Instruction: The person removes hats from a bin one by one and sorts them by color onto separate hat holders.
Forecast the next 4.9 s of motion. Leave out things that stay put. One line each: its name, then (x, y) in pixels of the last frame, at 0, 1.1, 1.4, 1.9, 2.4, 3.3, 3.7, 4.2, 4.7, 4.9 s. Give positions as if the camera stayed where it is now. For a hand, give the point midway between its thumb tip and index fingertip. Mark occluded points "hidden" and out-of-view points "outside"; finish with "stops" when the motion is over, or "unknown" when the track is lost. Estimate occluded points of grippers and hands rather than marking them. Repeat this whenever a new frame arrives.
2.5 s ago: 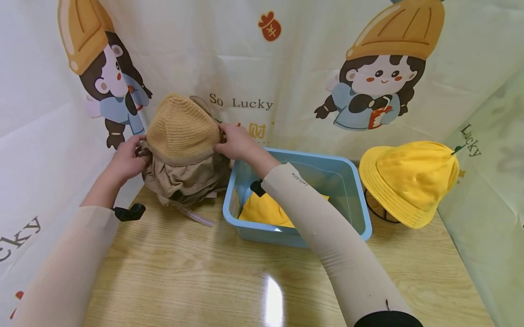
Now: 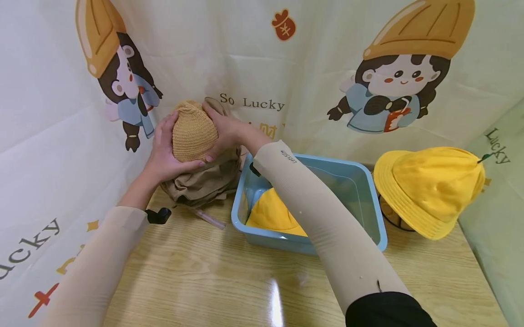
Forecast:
left hand: (187, 139) (187, 146) (183, 132) (188, 138) (186, 142) (187, 143) (186, 123) (191, 131) stops
right hand: (200, 128) (208, 134) (204, 103) (206, 109) (208, 121) (215, 125) (211, 114) (206, 129) (218, 131) (227, 130)

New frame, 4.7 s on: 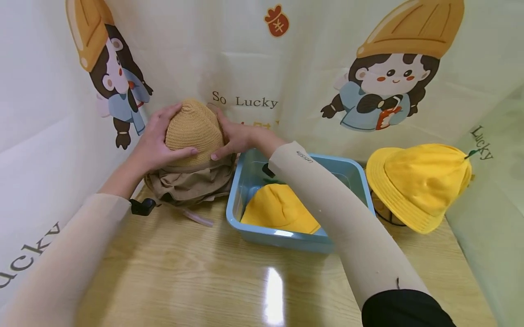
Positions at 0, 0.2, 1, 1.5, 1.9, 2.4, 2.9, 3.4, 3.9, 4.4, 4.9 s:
left hand: (186, 127) (185, 127) (222, 148) (257, 193) (266, 211) (269, 216) stops
right hand: (211, 128) (221, 128) (263, 140) (267, 163) (266, 178) (263, 186) (260, 191) (263, 199) (263, 199) (267, 197) (271, 197)

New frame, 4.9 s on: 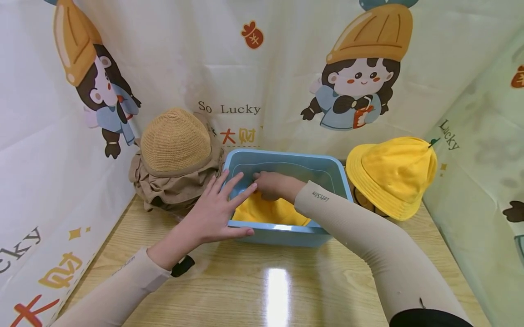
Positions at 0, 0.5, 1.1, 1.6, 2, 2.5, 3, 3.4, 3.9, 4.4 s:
yellow bucket hat with green sprout: (272, 209) (273, 209) (274, 208) (274, 203) (276, 197) (282, 191) (291, 184) (305, 178) (336, 160) (371, 150)
right hand: (257, 196) (259, 196) (260, 196) (267, 190) (277, 182) (293, 172) (308, 157) (323, 147) (355, 122) (405, 110)

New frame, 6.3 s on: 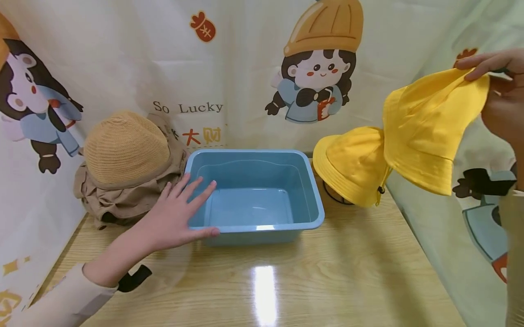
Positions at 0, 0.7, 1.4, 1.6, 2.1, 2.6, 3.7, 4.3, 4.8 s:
yellow bucket hat with green sprout: (428, 125) (406, 125) (395, 130) (392, 132) (384, 138) (381, 139) (384, 142) (384, 130) (385, 136)
left hand: (215, 206) (299, 159) (365, 101) (376, 97) (391, 101) (394, 101) (402, 101) (400, 82) (393, 96)
right hand: (469, 74) (440, 78) (423, 87) (417, 89) (404, 94) (400, 95) (401, 114) (433, 95) (436, 104)

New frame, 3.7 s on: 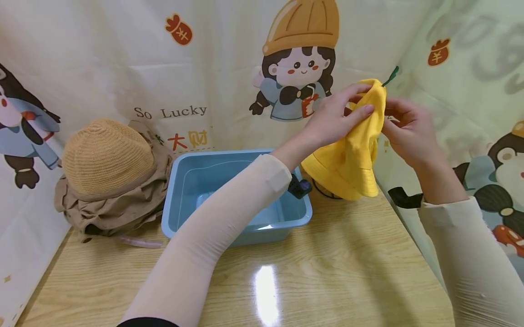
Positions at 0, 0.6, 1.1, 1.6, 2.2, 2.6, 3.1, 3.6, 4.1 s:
yellow bucket hat with green sprout: (363, 135) (361, 124) (364, 130) (351, 153) (347, 155) (346, 156) (344, 157) (340, 158) hidden
left hand: (377, 95) (373, 76) (368, 91) (363, 125) (352, 141) (343, 145) (335, 149) (332, 152) unknown
right hand: (377, 108) (405, 87) (410, 96) (385, 117) (363, 119) (355, 117) (349, 120) (352, 122) unknown

